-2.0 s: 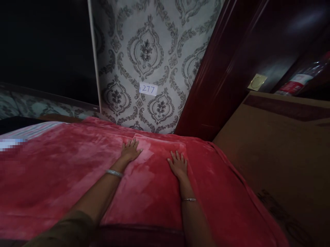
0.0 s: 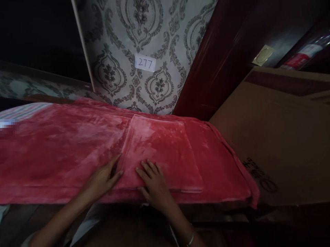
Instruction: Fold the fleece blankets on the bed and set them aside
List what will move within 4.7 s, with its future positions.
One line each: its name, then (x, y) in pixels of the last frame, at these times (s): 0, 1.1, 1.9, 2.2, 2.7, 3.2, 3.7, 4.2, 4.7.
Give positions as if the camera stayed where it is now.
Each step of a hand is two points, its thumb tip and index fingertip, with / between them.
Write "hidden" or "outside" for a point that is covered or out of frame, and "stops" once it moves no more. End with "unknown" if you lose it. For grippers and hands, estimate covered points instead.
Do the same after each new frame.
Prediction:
small red fleece blanket: (116, 151) (127, 143) (127, 147) (125, 147) (115, 152) stops
left hand: (121, 169)/(119, 154) (114, 169)/(122, 160) (139, 118)/(139, 112) (135, 121)/(136, 115) (161, 129)/(158, 121) (156, 134)/(152, 127) (137, 138)/(134, 130) (135, 134)/(133, 127) (137, 135)/(135, 128)
right hand: (139, 187)/(136, 169) (125, 178)/(126, 166) (129, 177)/(122, 171) (121, 182)/(116, 174) (167, 127)/(169, 120) (166, 135)/(169, 129) (167, 136)/(169, 130) unknown

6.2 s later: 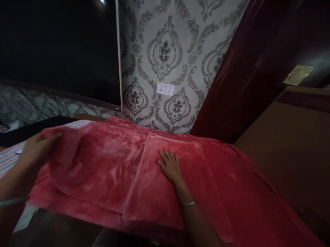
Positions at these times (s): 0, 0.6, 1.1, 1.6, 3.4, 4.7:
small red fleece blanket: (137, 175) (153, 170) (157, 175) (165, 171) (170, 168) (171, 175)
left hand: (74, 129)/(73, 132) (170, 193)/(176, 185) (178, 170)/(182, 172) (194, 190)/(200, 188) (178, 144)/(179, 138) (166, 136)/(165, 131)
right hand: (159, 162)/(160, 153) (174, 152)/(177, 145) unknown

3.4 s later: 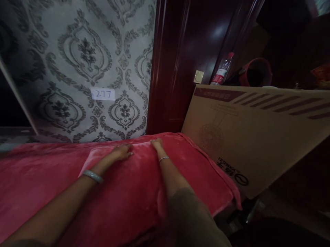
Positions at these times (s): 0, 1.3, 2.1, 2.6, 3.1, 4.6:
small red fleece blanket: (126, 184) (125, 193) stops
left hand: (131, 153)/(132, 146) (117, 148)/(116, 144) (125, 163)/(126, 156) (130, 180)/(133, 169) (129, 212)/(133, 190) (103, 233)/(111, 206)
right hand: (150, 139)/(152, 140) (146, 145)/(147, 139) (157, 164)/(159, 157) (136, 180)/(136, 167) (154, 192)/(156, 178) (134, 184)/(134, 172)

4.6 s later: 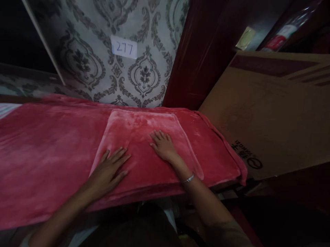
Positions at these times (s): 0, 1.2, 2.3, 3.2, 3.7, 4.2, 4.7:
left hand: (127, 172)/(131, 156) (89, 186)/(102, 169) (144, 121)/(141, 115) (126, 116)/(121, 112) (130, 115)/(128, 112) (147, 131)/(147, 123) (149, 134)/(149, 126)
right hand: (150, 144)/(150, 135) (156, 158)/(152, 147) (152, 119)/(154, 114) (169, 121)/(173, 118) (156, 127)/(159, 120) (170, 139)/(174, 132) (193, 160)/(192, 155)

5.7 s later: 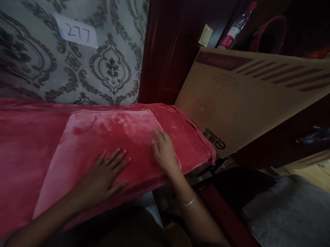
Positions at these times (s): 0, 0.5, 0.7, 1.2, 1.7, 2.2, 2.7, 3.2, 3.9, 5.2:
left hand: (125, 184)/(131, 160) (100, 172)/(102, 154) (100, 173)/(103, 154) (99, 173)/(103, 151) (96, 173)/(102, 153) (125, 130)/(123, 123) (101, 124)/(92, 117) (109, 130)/(106, 121) (90, 125)/(84, 120) (110, 140)/(109, 127)
right hand: (153, 141)/(152, 131) (108, 165)/(109, 148) (135, 161)/(137, 146) (149, 143)/(150, 132) (121, 132)/(124, 123) (133, 128)/(133, 123) (147, 126)/(150, 121) (120, 123)/(121, 116) unknown

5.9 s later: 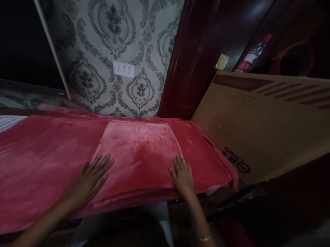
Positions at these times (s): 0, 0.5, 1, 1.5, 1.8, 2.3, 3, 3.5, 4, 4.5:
left hand: (104, 175)/(112, 161) (144, 178)/(146, 157) (140, 183)/(149, 172) unknown
right hand: (172, 169)/(173, 160) (150, 137)/(149, 129) (149, 141)/(149, 135) (149, 141)/(149, 136) (150, 141)/(149, 135) (150, 132)/(150, 129) unknown

